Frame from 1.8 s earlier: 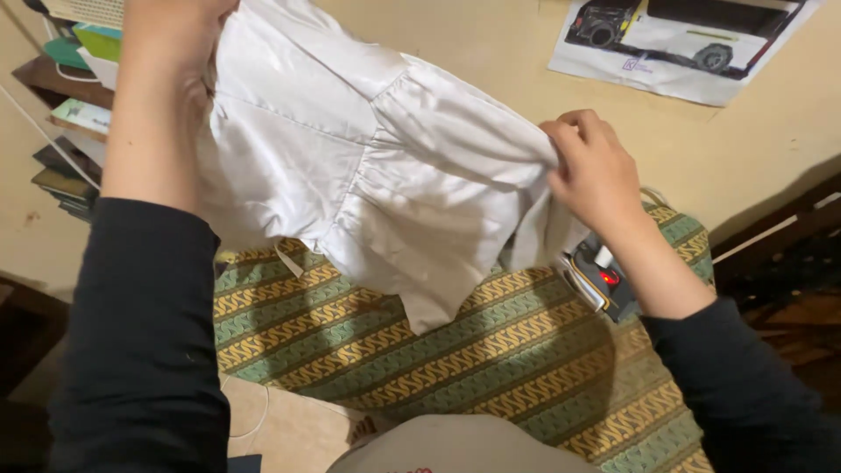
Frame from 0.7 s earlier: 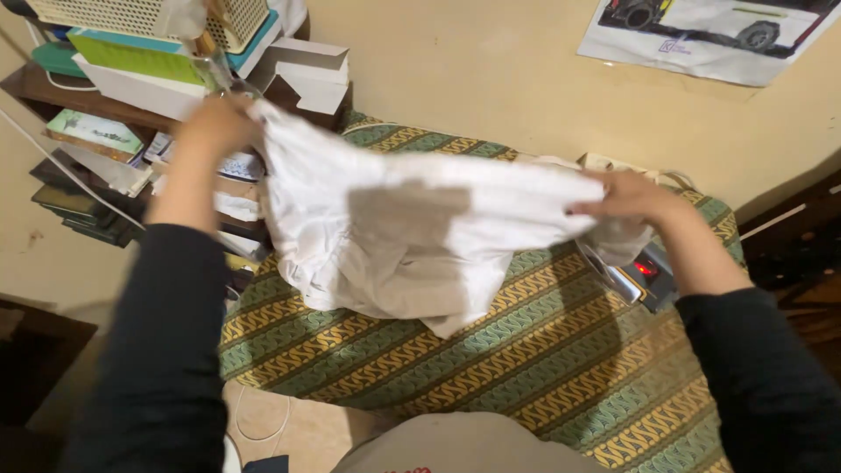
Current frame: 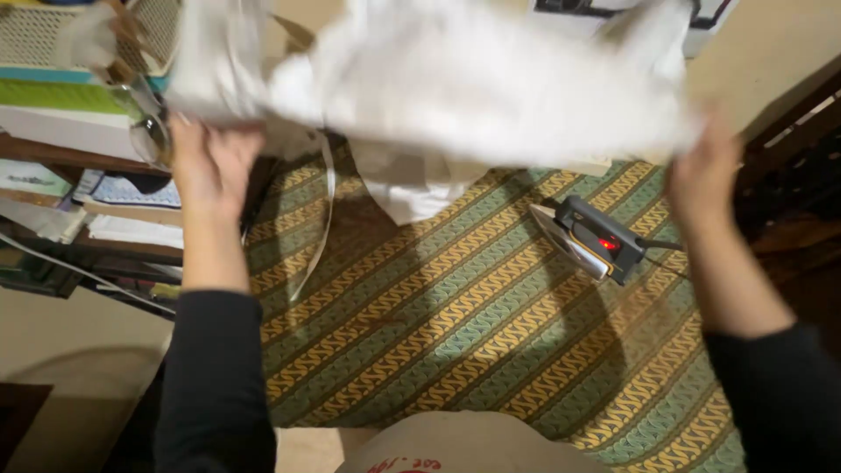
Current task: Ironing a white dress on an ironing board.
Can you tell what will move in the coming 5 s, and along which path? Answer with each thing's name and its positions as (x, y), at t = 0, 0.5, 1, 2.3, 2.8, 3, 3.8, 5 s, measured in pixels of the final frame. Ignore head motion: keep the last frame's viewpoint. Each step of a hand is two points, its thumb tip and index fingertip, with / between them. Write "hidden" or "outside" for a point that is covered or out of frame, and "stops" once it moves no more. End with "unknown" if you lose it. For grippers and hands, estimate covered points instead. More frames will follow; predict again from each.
white satin dress: (447, 92) (410, 205) (403, 226) (409, 215) (404, 225) (414, 228) (413, 222) (414, 211)
dark grey electric iron: (591, 240) (591, 240) (568, 236) (456, 271) (594, 253) (575, 254) (419, 296) (640, 238)
left hand: (178, 110)/(187, 83) (277, 243)/(277, 250) (276, 284)/(275, 289) (297, 279)/(282, 294) (292, 277)/(275, 291) (294, 275)/(276, 293) (299, 291)/(278, 303) (539, 309)/(533, 310)
right hand: (688, 130)/(678, 105) (552, 302)/(546, 294) (577, 219)/(595, 200) (454, 253)/(464, 248) (598, 222)/(620, 232) (578, 234)/(586, 230) (427, 286)/(432, 272) (660, 220)/(670, 216)

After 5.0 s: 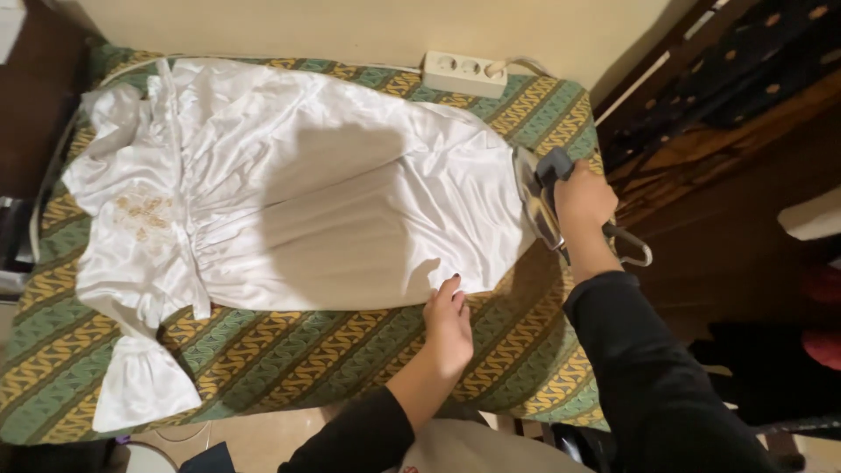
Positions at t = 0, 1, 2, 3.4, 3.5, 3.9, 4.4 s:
white satin dress: (309, 191) (323, 193) (321, 193) (313, 223) (328, 217) (345, 208) (348, 198)
dark grey electric iron: (548, 197) (568, 194) (451, 296) (295, 322) (313, 316) (218, 294) (283, 298)
left hand: (455, 283)/(452, 282) (455, 287)/(467, 294) (256, 278)/(266, 286) (138, 298)/(107, 312) (146, 299)/(129, 311) (171, 316)/(173, 320) (181, 332)/(173, 340)
right hand: (565, 177)/(574, 171) (564, 232)/(594, 210) (463, 293)/(453, 268) (316, 303)/(309, 285) (325, 306)/(315, 284) (240, 262)/(234, 247) (307, 276)/(303, 259)

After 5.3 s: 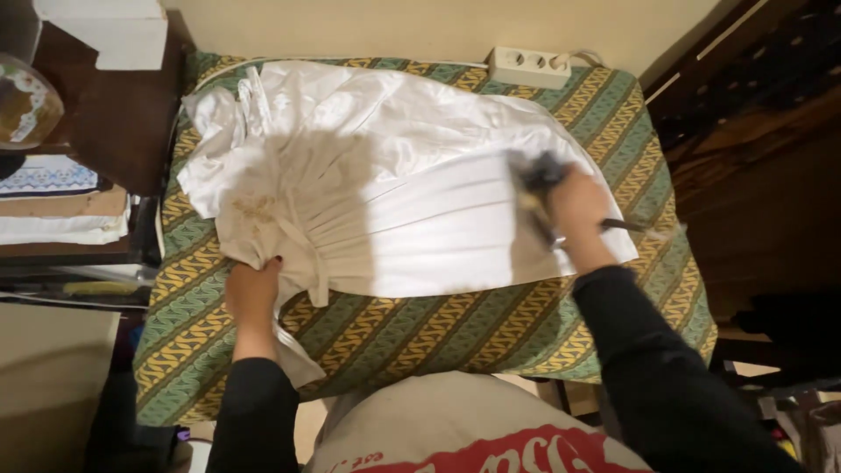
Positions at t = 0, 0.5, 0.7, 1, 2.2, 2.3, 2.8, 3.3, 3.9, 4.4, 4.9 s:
white satin dress: (394, 184) (363, 183) (356, 172) (356, 172) (379, 168) (377, 171) (369, 197) (340, 225) (358, 220) (385, 204) (383, 197)
dark grey electric iron: (545, 197) (411, 260) (478, 211) (552, 211) (605, 116) stops
left hand: (279, 261)/(258, 271) (291, 249)/(237, 239) (389, 256)/(378, 226) (441, 272)/(442, 247) (312, 257)/(320, 250) (312, 263)/(319, 260) (362, 256)/(352, 244) (474, 161)/(483, 155) (434, 111)/(429, 110) (493, 98)/(480, 50) (513, 220)/(513, 187)
right hand: (543, 187)/(558, 180) (432, 255)/(431, 237) (482, 198)/(490, 186) (574, 194)/(580, 184) (510, 237)/(485, 223) (512, 243)/(493, 234) (519, 233)/(514, 225) (524, 204)/(524, 193) (567, 229)/(588, 222) (605, 231)/(617, 229) (672, 175)/(676, 173)

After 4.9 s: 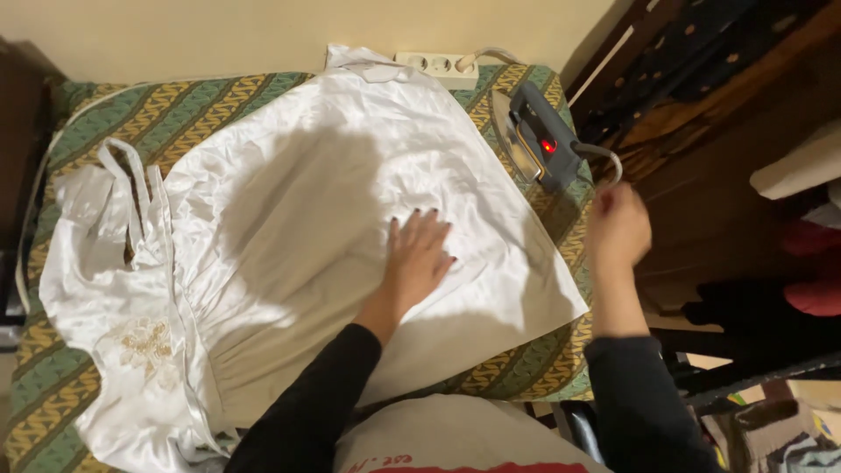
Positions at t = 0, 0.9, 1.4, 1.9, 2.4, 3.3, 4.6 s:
white satin dress: (309, 250) (296, 261) (319, 256) (297, 276) (313, 265) (293, 273) (308, 286)
dark grey electric iron: (535, 137) (329, 287) (282, 342) (336, 278) (211, 280) (161, 293) (317, 275)
left hand: (450, 258)/(446, 225) (189, 314)/(167, 298) (147, 328)/(99, 341) (130, 324)/(92, 326) (120, 334)/(99, 320) (60, 360)/(36, 355) (148, 334)/(120, 346)
right hand: (597, 199)/(600, 197) (336, 286)/(325, 259) (286, 330)/(279, 309) (330, 257)/(339, 241) (200, 267)/(231, 252) (149, 280)/(166, 258) (306, 256)/(327, 244)

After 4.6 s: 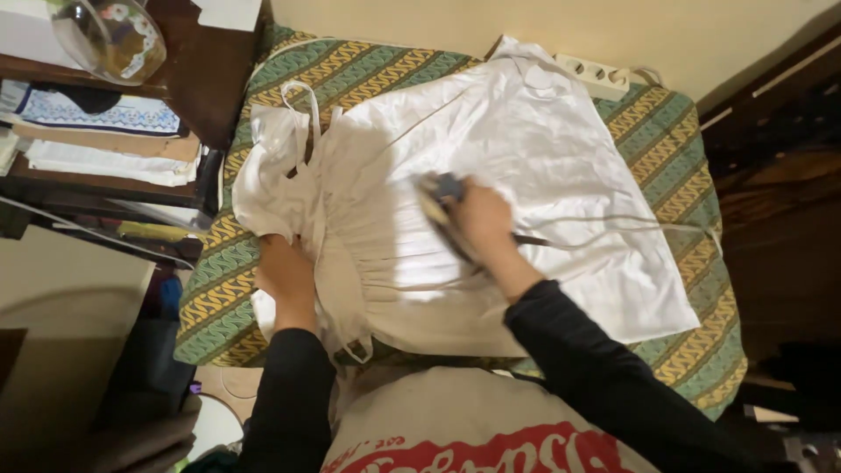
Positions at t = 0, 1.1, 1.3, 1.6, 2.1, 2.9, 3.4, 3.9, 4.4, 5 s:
white satin dress: (434, 230) (436, 201) (433, 209) (437, 216) (451, 205) (450, 210) (463, 234) (483, 211) (483, 217) (484, 206)
dark grey electric iron: (455, 219) (472, 240) (555, 213) (644, 204) (584, 192) (567, 180) (438, 210) (361, 210) (329, 196) (364, 186)
left hand: (299, 236)/(276, 241) (363, 231)/(355, 222) (358, 233)/(353, 223) (369, 227)/(365, 216) (429, 223)/(428, 207) (375, 216)/(370, 200) (301, 238)/(274, 234) (273, 226)/(258, 230) (277, 222)/(254, 221) (331, 213)/(320, 216)
right hand: (448, 200)/(466, 194) (455, 222)/(470, 209) (537, 195)/(555, 186) (616, 176)/(637, 169) (552, 177)/(569, 170) (545, 165)/(556, 151) (420, 195)/(434, 184) (362, 193)/(379, 174) (332, 194)/(345, 177) (371, 171)/(391, 162)

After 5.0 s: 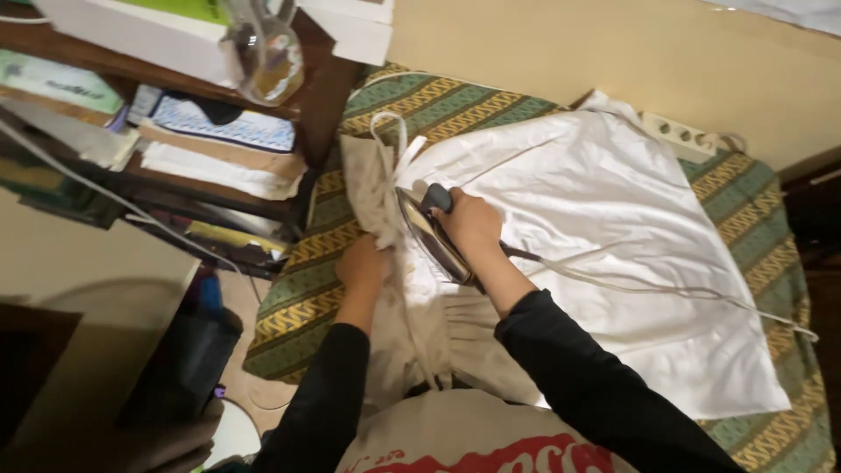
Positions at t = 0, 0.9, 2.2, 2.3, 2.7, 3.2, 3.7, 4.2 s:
white satin dress: (545, 256) (524, 268) (489, 248) (495, 247) (517, 258) (510, 275) (490, 288) (483, 269)
dark grey electric iron: (438, 233) (634, 227) (780, 223) (808, 223) (805, 239) (805, 239) (805, 250) (811, 231)
left hand: (387, 245)/(374, 246) (435, 264)/(411, 237) (332, 262)/(301, 274) (348, 254)/(309, 265) (349, 245)/(336, 269) (320, 271)/(305, 286) (339, 267)/(299, 264) (643, 277)/(661, 238)
right hand: (435, 209)/(456, 202) (599, 197)/(618, 200) (738, 199)/(779, 195) (746, 206)/(792, 193) (681, 315)/(742, 326) (706, 409)/(714, 404) (802, 240)/(816, 230) (738, 201)/(750, 183)

